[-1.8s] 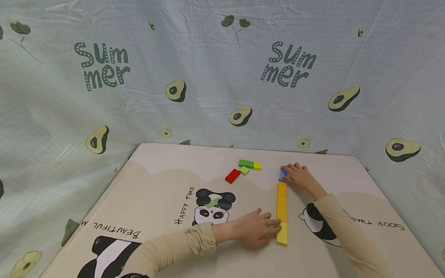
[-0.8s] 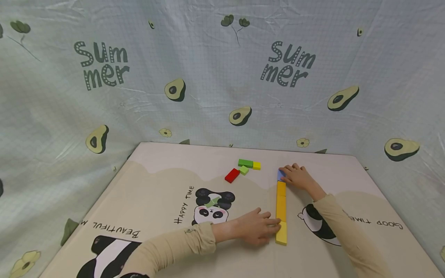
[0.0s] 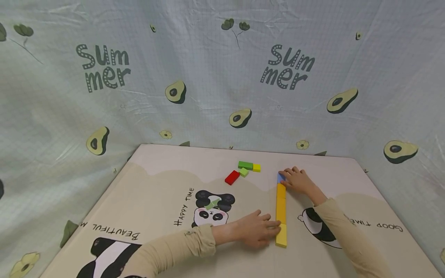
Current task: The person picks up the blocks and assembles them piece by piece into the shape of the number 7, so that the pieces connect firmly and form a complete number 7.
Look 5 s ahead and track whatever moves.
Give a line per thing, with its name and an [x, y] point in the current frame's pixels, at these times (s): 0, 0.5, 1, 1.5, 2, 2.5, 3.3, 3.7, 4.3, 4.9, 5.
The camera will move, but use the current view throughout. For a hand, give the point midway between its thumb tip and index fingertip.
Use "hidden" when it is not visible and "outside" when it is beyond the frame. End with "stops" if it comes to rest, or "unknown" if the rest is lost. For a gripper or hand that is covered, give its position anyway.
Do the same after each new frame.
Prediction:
left hand: [273, 237] [273, 237] [273, 236] [273, 237] [270, 227] [256, 204] [243, 182] [241, 182] [241, 179] stops
right hand: [277, 178] [278, 182] [278, 191] stops

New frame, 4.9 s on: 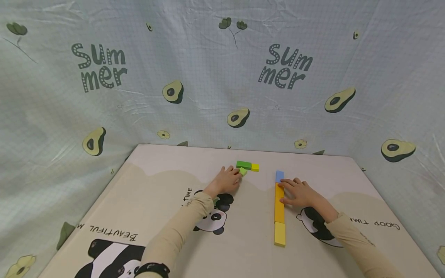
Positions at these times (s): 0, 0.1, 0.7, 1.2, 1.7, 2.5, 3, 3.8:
small light green block: [243, 171] [243, 172] [244, 171] [249, 172] [255, 172] [263, 174] stops
left hand: [238, 179] [238, 178] [240, 180] [245, 181] [251, 182] [260, 182] [274, 196] [276, 201]
right hand: [276, 192] [276, 193] [276, 193] [276, 193] [276, 193] [275, 193] [276, 191] [270, 178]

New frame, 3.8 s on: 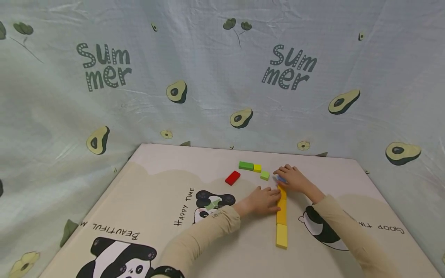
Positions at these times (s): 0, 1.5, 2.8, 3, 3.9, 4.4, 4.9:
small light green block: [265, 176] [267, 175] [281, 168] [282, 167] stops
right hand: [273, 179] [264, 176] [279, 167] [280, 167] [285, 170] [289, 172] [286, 173]

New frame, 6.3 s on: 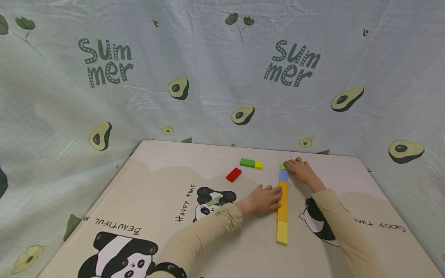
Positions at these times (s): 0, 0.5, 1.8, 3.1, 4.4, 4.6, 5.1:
right hand: [284, 168] [283, 167] [283, 172] [280, 177] stops

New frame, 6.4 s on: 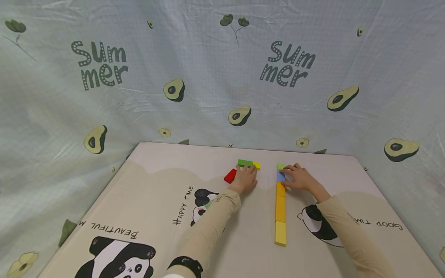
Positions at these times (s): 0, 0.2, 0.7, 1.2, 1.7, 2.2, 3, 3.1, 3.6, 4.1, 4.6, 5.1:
small bright yellow block: [256, 165] [257, 165] [259, 165] [261, 166] [267, 166] [270, 166] [274, 165] stops

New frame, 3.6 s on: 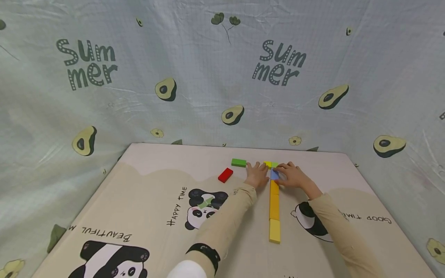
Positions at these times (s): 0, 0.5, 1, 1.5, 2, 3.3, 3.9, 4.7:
left hand: [266, 172] [265, 171] [266, 170] [259, 172] [245, 171] [235, 167] [236, 166] unknown

